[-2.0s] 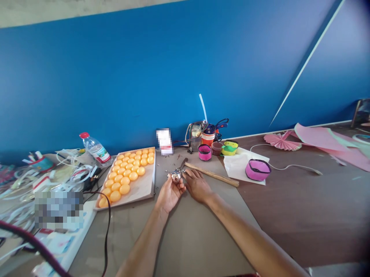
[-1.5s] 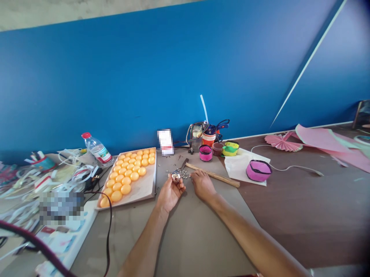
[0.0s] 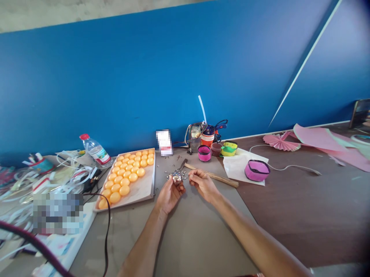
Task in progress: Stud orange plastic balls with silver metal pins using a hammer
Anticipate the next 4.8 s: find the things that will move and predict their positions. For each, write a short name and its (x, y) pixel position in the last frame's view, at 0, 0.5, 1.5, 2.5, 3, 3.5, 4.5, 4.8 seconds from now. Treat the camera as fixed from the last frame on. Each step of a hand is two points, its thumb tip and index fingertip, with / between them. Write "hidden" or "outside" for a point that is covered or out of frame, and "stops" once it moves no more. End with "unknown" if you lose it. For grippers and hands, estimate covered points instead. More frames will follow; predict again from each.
orange ball studded with silver pins: (177, 179) (179, 180) (181, 182) (172, 178) (165, 179) stops
hammer with wooden handle: (208, 174) (208, 174) (208, 174) (205, 172) (195, 179) (194, 181) (196, 178) (199, 175)
left hand: (172, 176)/(179, 180) (174, 176)/(182, 180) (179, 179)/(185, 183) (167, 175)/(175, 179) (161, 174)/(168, 179) (160, 174)/(167, 179) (161, 174)/(168, 177) (163, 175)/(168, 173)
right hand: (190, 177)/(190, 176) (187, 179)/(189, 180) (187, 182)/(189, 183) (202, 170)/(200, 169) (190, 178)/(192, 180) (190, 179)/(192, 182) (192, 179)/(193, 181) (194, 176)/(195, 178)

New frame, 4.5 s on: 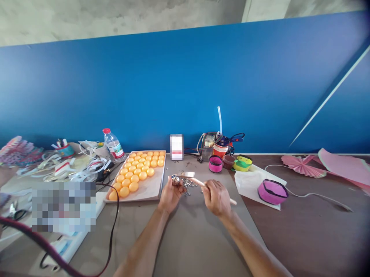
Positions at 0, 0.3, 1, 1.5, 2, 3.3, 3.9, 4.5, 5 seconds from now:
orange ball studded with silver pins: (176, 181) (176, 180) (176, 179) (176, 180) (177, 181) (180, 181) (185, 183) (189, 186) (189, 186)
hammer with wooden handle: (206, 187) (209, 185) (206, 186) (208, 186) (206, 190) (220, 188) stops
left hand: (172, 177)/(178, 181) (173, 178)/(178, 177) (174, 179)/(175, 171) (172, 177)/(177, 179) (172, 177)/(179, 180) (176, 178)/(183, 182) (180, 180)/(187, 182) (186, 183)/(191, 185) (188, 185)/(191, 186)
right hand: (201, 187)/(202, 190) (205, 185)/(205, 187) (204, 186)/(204, 189) (206, 186)/(205, 187) (202, 187)/(203, 189) (209, 197)/(208, 198) (199, 189)/(196, 188) (195, 189)/(196, 190) (195, 189)/(196, 191)

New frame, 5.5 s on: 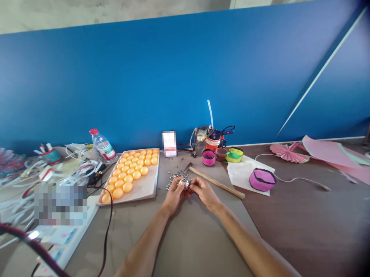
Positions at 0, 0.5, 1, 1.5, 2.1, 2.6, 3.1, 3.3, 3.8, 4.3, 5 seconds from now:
left hand: (184, 182)/(185, 182) (178, 178)/(183, 181) (177, 177)/(182, 181) (177, 177)/(182, 181) (177, 177)/(180, 178) (181, 180)/(184, 180) (184, 181)/(184, 180) (186, 182)/(184, 180) (182, 180)/(183, 180) stops
right hand: (189, 185)/(193, 186) (195, 179)/(193, 177) (194, 184)/(193, 183) (195, 181)/(194, 181) (193, 180)/(194, 182) (189, 183)/(190, 184) (189, 183)/(190, 185) (189, 184)/(192, 186) (193, 179)/(194, 180) (197, 184)/(194, 185) (194, 179)/(195, 181)

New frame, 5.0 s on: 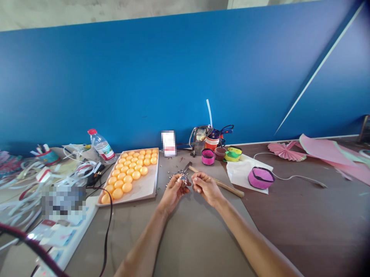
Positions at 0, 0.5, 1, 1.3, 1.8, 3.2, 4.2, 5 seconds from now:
orange ball studded with silver pins: (183, 181) (184, 181) (184, 182) (185, 184) (183, 181) (177, 176) (179, 177) (180, 178)
left hand: (181, 180)/(185, 179) (183, 181)/(185, 180) (184, 182)/(186, 180) (187, 184)/(188, 181) (181, 180)/(185, 177) (174, 176)/(177, 175) (176, 177)/(178, 176) (177, 178)/(182, 178)
right hand: (194, 178)/(194, 180) (191, 182)/(192, 183) (190, 185)/(191, 186) (190, 185)/(193, 186) (198, 176)/(197, 175) (196, 183)/(191, 171) (193, 184)/(191, 185) (195, 182)/(193, 183)

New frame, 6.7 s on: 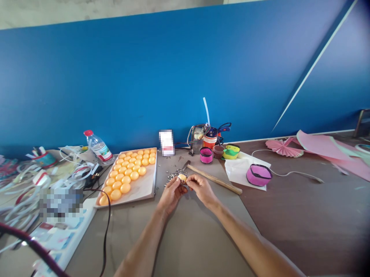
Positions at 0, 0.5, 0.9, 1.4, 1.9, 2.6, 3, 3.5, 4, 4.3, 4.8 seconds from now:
right hand: (188, 182)/(187, 183) (188, 182)/(189, 184) (187, 181)/(190, 183) (205, 176)/(204, 168) (193, 183)/(190, 182) (191, 180)/(189, 177) (188, 181)/(188, 180) (187, 182)/(187, 182) (186, 183)/(189, 184) (187, 183)/(190, 185) (193, 176)/(194, 177)

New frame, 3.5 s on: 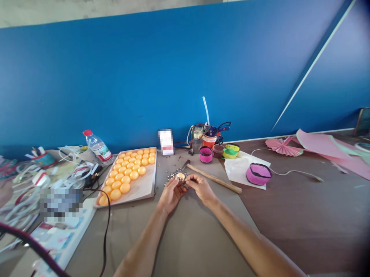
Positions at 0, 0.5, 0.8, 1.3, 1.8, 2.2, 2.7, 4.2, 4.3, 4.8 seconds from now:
orange ball studded with silver pins: (180, 178) (182, 179) (181, 179) (176, 176) (172, 174) (167, 174) stops
hammer with wooden handle: (211, 177) (211, 177) (211, 177) (211, 177) (211, 177) (198, 179) (197, 179) (199, 179) (201, 177) (214, 176)
left hand: (179, 178)/(183, 179) (181, 180)/(183, 180) (181, 180)/(183, 181) (174, 176)/(179, 178) (168, 174)/(174, 176) (164, 173)/(169, 177) stops
right hand: (186, 182)/(187, 182) (186, 183)/(188, 183) (186, 183)/(190, 184) (193, 175)/(194, 176) (205, 174)/(204, 173) (197, 178)/(195, 178) (196, 179)/(194, 179) (195, 179)/(196, 181) (197, 176)/(197, 177) (205, 172)/(207, 173)

